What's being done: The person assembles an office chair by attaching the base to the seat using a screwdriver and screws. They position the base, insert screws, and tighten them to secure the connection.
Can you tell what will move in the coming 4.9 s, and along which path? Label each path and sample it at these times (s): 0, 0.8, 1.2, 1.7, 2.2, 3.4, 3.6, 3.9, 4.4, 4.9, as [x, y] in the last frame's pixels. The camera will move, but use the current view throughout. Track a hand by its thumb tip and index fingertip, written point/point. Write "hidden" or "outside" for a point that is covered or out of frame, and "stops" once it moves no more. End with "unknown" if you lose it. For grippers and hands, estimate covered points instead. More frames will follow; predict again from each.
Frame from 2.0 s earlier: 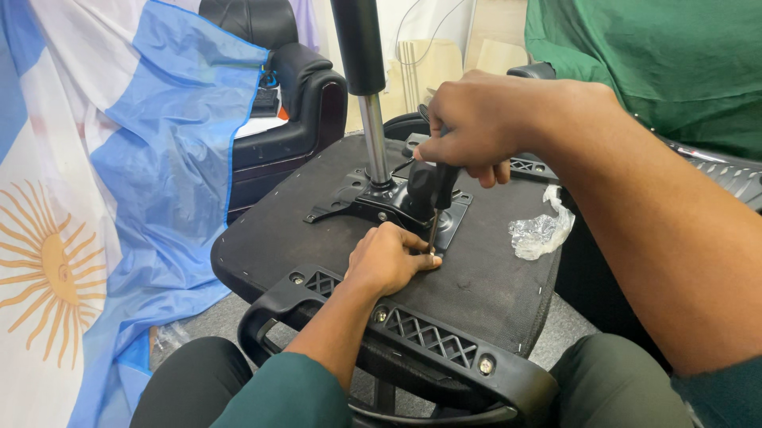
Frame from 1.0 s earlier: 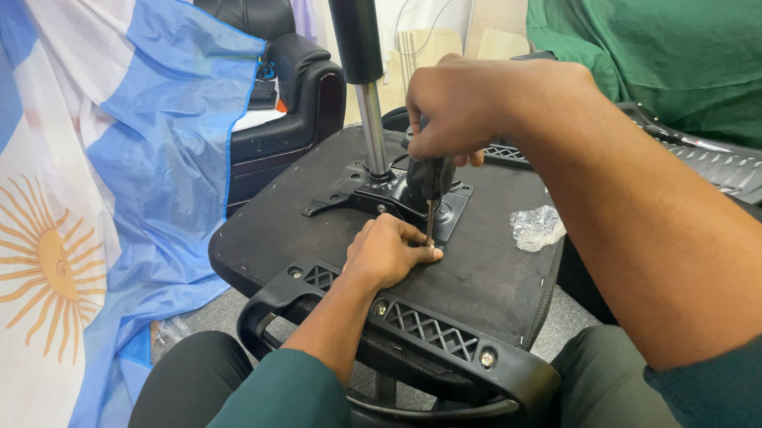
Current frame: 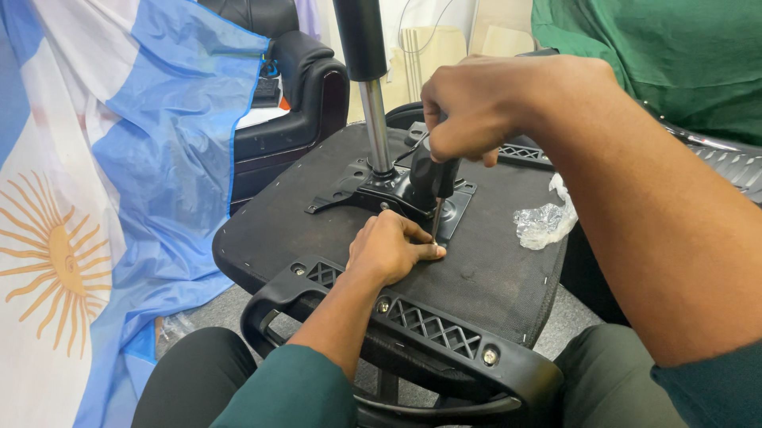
right hand: [452, 147]/[459, 141] [447, 148]/[449, 131] [435, 148]/[451, 137] [429, 148]/[466, 145] [446, 156]/[457, 142] [424, 149]/[456, 134] [425, 138]/[453, 136] [424, 132]/[452, 132] [452, 142]/[453, 126] [438, 131]/[474, 140]

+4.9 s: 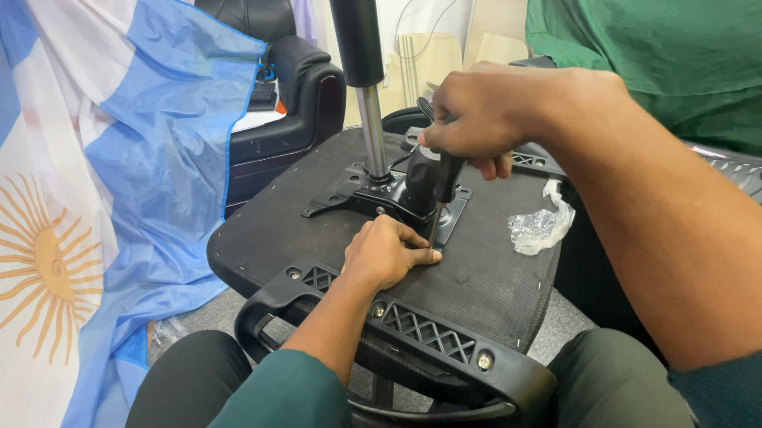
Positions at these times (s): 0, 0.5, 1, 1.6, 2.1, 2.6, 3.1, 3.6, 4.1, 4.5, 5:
right hand: [436, 135]/[472, 144] [436, 152]/[452, 143] [421, 148]/[463, 152] [430, 147]/[471, 156] [443, 152]/[450, 140] [426, 147]/[461, 154] [449, 160]/[447, 144] [438, 145]/[474, 154] [445, 153]/[446, 129] [440, 159]/[450, 137] [430, 160]/[445, 143]

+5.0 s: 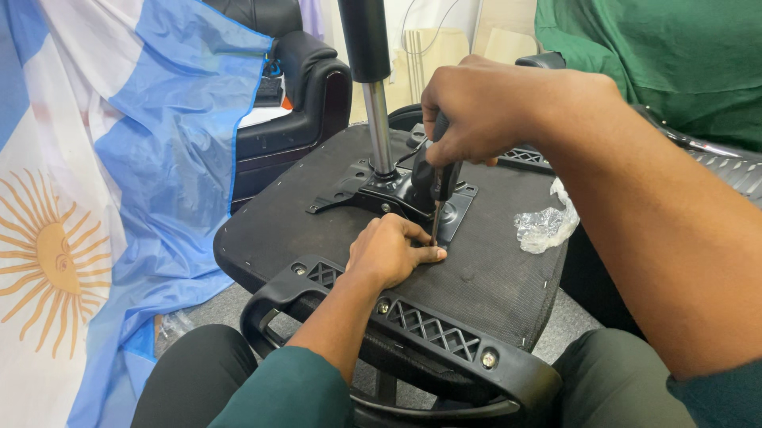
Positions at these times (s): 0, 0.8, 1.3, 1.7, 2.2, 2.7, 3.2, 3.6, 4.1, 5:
right hand: [436, 158]/[450, 141] [436, 145]/[482, 157] [445, 158]/[453, 144] [420, 157]/[438, 130] [439, 164]/[452, 147] [438, 140]/[475, 152] [438, 157]/[452, 142] [432, 144]/[470, 151] [446, 149]/[442, 122] [441, 155]/[451, 142]

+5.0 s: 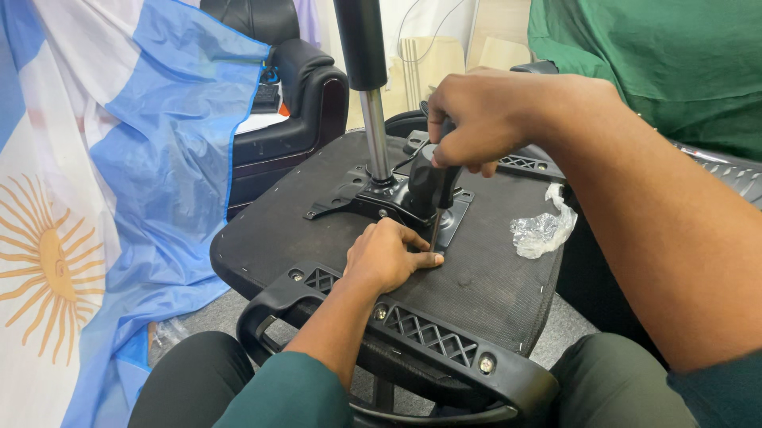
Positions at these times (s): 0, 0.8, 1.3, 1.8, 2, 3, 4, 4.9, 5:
black-handled screwdriver: [444, 189] [446, 188] [442, 188] [445, 187] [448, 188] [448, 189] [524, 179] [532, 200] [535, 205]
black office chair seat with base: [388, 241] [388, 241] [388, 241] [388, 241] [388, 241] [388, 241] [396, 240] [410, 245] [410, 245]
small silver screw: [432, 254] [431, 254] [433, 254] [432, 255] [433, 255] [431, 255] [463, 263] stops
left hand: [442, 263]/[424, 250] [441, 264]/[426, 253] [441, 263]/[424, 249] [441, 263]/[425, 250] [442, 264]/[426, 253] [442, 264]/[425, 250] [404, 241]/[395, 248] [408, 251]/[397, 236] [405, 253]/[394, 236]
right hand: [439, 158]/[448, 145] [431, 157]/[462, 145] [420, 150]/[458, 150] [439, 155]/[448, 147] [430, 147]/[466, 151] [436, 148]/[474, 159] [521, 150]/[540, 145] [551, 162]/[561, 165] [559, 171]/[561, 176]

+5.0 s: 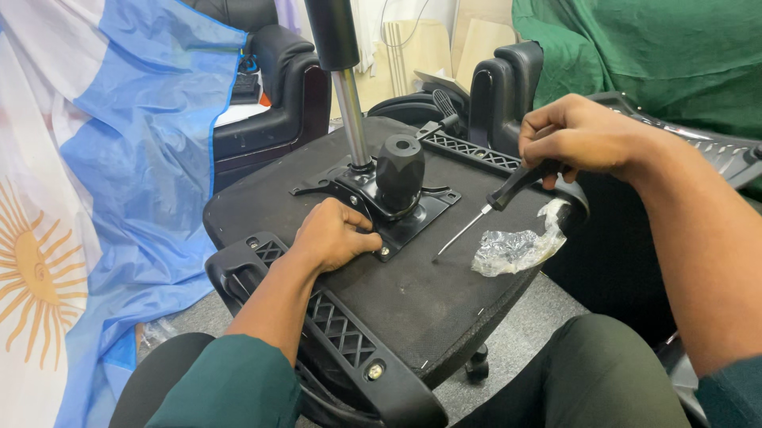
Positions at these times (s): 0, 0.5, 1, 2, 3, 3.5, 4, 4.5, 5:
black-handled screwdriver: [505, 194] [491, 226] [469, 241] [462, 257] [496, 209] [490, 141] [473, 139] [470, 132] [469, 130]
left hand: [376, 246]/[367, 229] [366, 243]/[360, 223] [359, 227]/[369, 224] [437, 207]/[454, 196] [448, 214]/[446, 194] [447, 212]/[445, 200] [448, 214]/[446, 210] stops
right hand: [528, 157]/[531, 163] [495, 205]/[510, 211] [471, 221]/[480, 223] [468, 235]/[488, 245] [516, 195]/[525, 181] [489, 111]/[516, 60] [460, 113]/[493, 57] [457, 95]/[492, 45] [461, 93]/[493, 46]

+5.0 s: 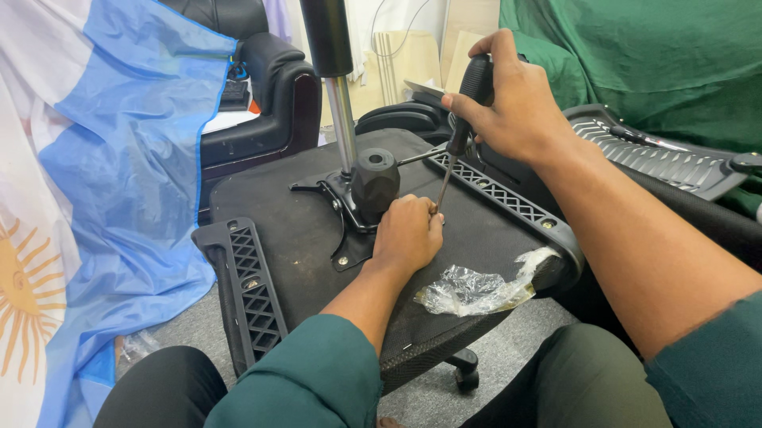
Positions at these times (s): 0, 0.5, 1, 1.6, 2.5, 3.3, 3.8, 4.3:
black-handled screwdriver: [458, 137] [447, 139] [448, 142] [449, 143] [444, 147] [448, 147] [442, 151] [448, 150]
right hand: [450, 100]/[480, 56] [445, 105]/[452, 75] [437, 108]/[473, 100] [448, 114]/[463, 98] [437, 115]/[452, 105] [443, 112]/[459, 107] [441, 116]/[449, 109] [440, 113]/[469, 112]

